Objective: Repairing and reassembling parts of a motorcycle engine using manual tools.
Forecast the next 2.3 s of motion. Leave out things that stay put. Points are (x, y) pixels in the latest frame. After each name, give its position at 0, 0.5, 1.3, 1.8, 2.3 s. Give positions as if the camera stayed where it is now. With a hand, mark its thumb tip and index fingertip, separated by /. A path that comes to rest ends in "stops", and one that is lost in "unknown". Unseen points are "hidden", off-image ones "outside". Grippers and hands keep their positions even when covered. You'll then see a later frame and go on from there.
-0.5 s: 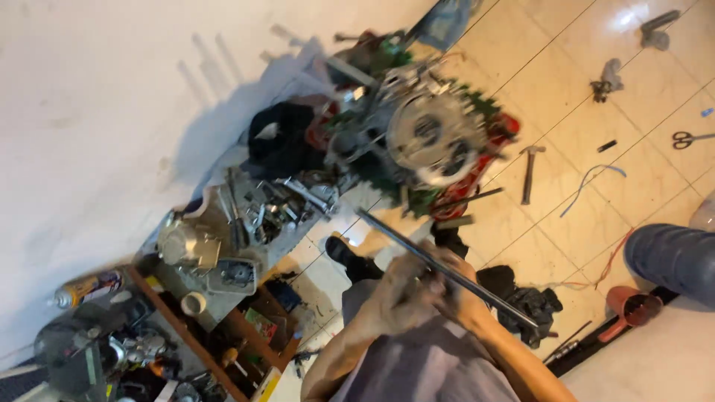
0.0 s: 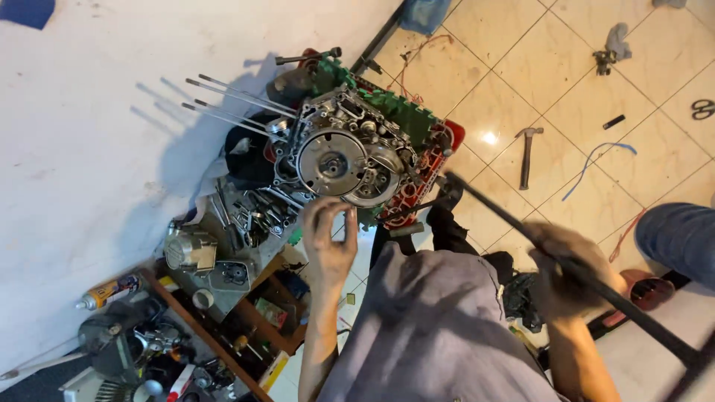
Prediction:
black T-handle socket wrench: (583, 274) (476, 211) (474, 213) (462, 194) (452, 214)
left hand: (357, 212)/(351, 209) (380, 181)/(372, 168) (458, 150)/(503, 136) (394, 219)/(413, 208) (412, 192)/(407, 181)
right hand: (530, 240)/(545, 242) (444, 181)/(444, 175) (440, 190)/(436, 179) (429, 174)/(443, 166) (433, 186)/(434, 174)

